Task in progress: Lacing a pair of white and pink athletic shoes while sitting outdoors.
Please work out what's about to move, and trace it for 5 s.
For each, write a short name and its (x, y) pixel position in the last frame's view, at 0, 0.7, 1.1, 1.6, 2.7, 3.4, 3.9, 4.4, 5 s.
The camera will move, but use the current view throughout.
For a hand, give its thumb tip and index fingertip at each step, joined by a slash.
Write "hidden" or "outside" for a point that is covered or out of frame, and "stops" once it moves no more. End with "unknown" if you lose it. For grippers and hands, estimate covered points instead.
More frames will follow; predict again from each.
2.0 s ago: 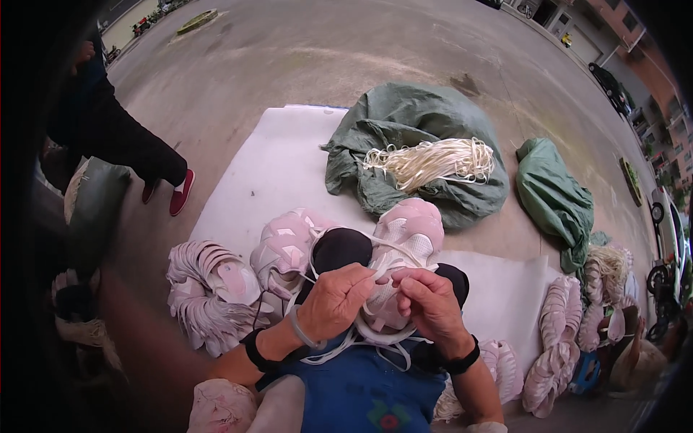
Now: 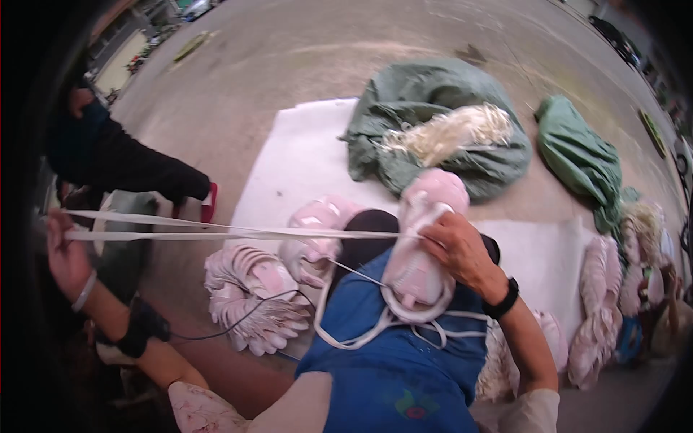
pink and white shoe upper: (424, 244) (438, 237) (437, 238) (436, 255) (443, 250) stops
white flat shoelace: (254, 232) (198, 207) (198, 233) (162, 221) hidden hidden hidden (476, 270) (444, 244)
right hand: (431, 244)/(430, 235) (428, 240)/(426, 236) (427, 266)/(419, 251) (428, 273)/(423, 264) (553, 369)/(553, 343) unknown

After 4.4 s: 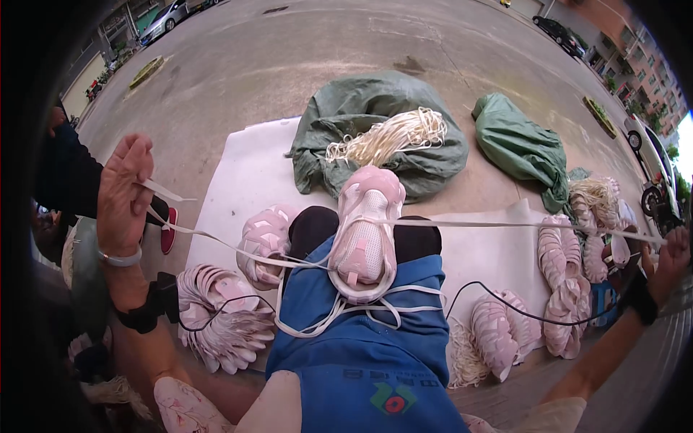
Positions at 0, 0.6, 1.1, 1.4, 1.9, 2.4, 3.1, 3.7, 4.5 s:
white flat shoelace: (374, 222) (361, 228) (351, 226) (342, 227) (359, 230) (360, 231) (361, 226) stops
left hand: (133, 149)/(142, 148) (320, 238)/(321, 230) (330, 239)/(332, 247) (330, 238)/(332, 246) (335, 235)/(338, 239) (337, 230)/(337, 236) (344, 223)/(340, 222) (346, 223)/(340, 221) (350, 234)/(344, 220)
right hand: (676, 221)/(677, 202) (401, 238)/(394, 229) (378, 237)/(377, 226) (366, 233)/(364, 227) (390, 240)/(392, 237) (393, 237)/(392, 232) (388, 231)/(390, 227) (388, 232)/(392, 231) (380, 263)/(390, 228)

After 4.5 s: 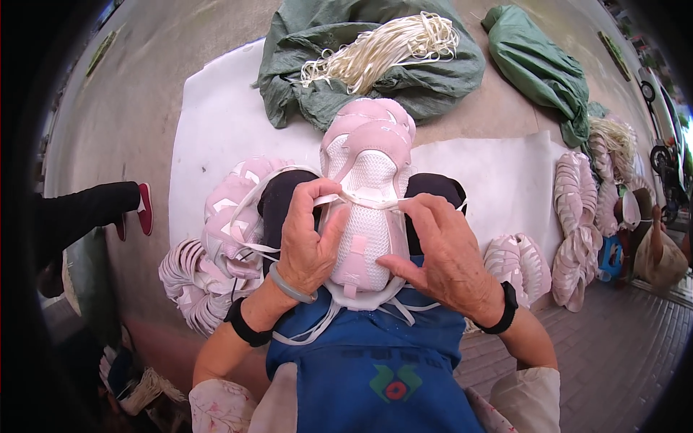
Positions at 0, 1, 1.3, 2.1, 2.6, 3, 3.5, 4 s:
pink and white shoe upper: (367, 201) (374, 193) (367, 188) (375, 186) (359, 186) (362, 198) stops
white flat shoelace: (368, 201) (389, 199) (388, 197) (389, 183) (374, 184) (352, 197) stops
left hand: (346, 210)/(333, 189) (379, 211)/(365, 206) (369, 213)/(365, 207) (345, 221)/(337, 194) (333, 227)/(328, 209) (336, 211)/(342, 190) (335, 210)/(340, 194) (342, 226)/(338, 208)
right hand: (392, 256)/(408, 204) (409, 229)/(404, 203) (392, 228)/(388, 211) (317, 283)/(293, 260) (344, 218)/(355, 211) (356, 215)/(374, 214) (352, 214)/(372, 212) (359, 233)/(375, 230)

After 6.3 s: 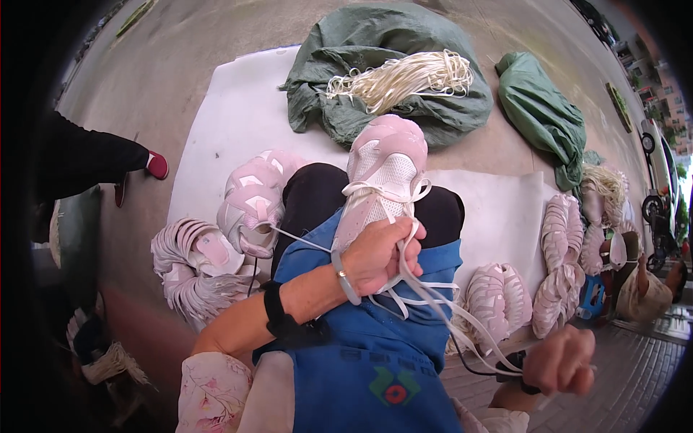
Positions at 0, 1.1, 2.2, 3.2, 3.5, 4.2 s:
white flat shoelace: (409, 265) (384, 228) (384, 243) (377, 227) (378, 224) (350, 184)
left hand: (407, 215)/(424, 231) (368, 195)/(365, 185) (357, 204)/(353, 221) (382, 244)/(378, 254) (372, 241)/(370, 250) (321, 175)/(333, 196)
right hand: (581, 357)/(562, 362) (388, 253)/(374, 270) (380, 296)/(371, 311) (409, 200)/(412, 202) (412, 212)/(414, 205) (411, 222)/(410, 195)

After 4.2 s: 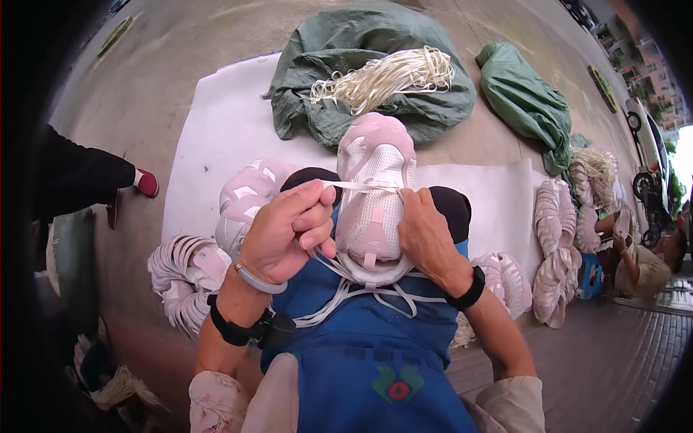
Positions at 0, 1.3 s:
white flat shoelace: (346, 187) (302, 217)
left hand: (317, 180)/(331, 201) (182, 159)/(194, 170)
right hand: (407, 219)/(404, 194) (413, 224)/(392, 232)

